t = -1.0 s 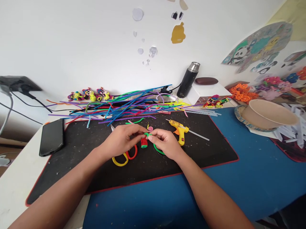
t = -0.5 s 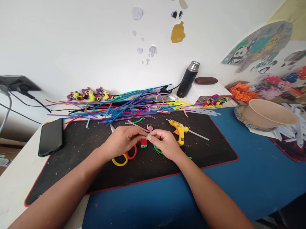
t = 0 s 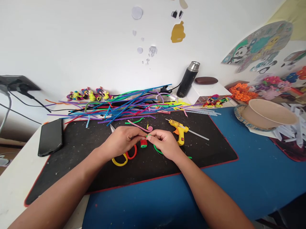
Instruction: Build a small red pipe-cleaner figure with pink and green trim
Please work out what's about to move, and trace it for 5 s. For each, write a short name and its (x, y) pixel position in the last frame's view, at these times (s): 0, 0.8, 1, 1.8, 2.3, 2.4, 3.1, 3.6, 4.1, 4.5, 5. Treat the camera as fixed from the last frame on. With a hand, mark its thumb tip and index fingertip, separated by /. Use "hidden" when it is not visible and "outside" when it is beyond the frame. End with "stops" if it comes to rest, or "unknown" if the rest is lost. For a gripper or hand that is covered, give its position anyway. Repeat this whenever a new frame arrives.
long green pipe cleaner: (157, 149) (156, 149) (155, 149) (145, 138) (145, 137) (145, 137) (146, 138) (144, 138) (141, 135) (129, 129) (133, 111)
scissors with yellow and red handles: (122, 151) (122, 151) (122, 151) (122, 151) (122, 151) (122, 151) (122, 151) (122, 151) (122, 151) (122, 151) (118, 147)
left hand: (144, 136)/(147, 138) (144, 136)/(147, 138) (144, 133)/(145, 135) (144, 136)/(143, 139) (143, 136)/(142, 141) (143, 137)/(142, 141) (144, 138)/(142, 143) (144, 139)/(142, 142) (132, 132)/(130, 134) (119, 115)/(119, 119) (104, 110)/(108, 115)
right hand: (147, 137)/(148, 141) (147, 137)/(147, 142) (146, 138)/(146, 141) (145, 140)/(145, 144) (147, 139)/(147, 143) (147, 139)/(147, 143) (148, 139)/(147, 143) (147, 139)/(146, 143) (146, 136)/(145, 138) (113, 162)/(117, 148) (118, 155)/(120, 146)

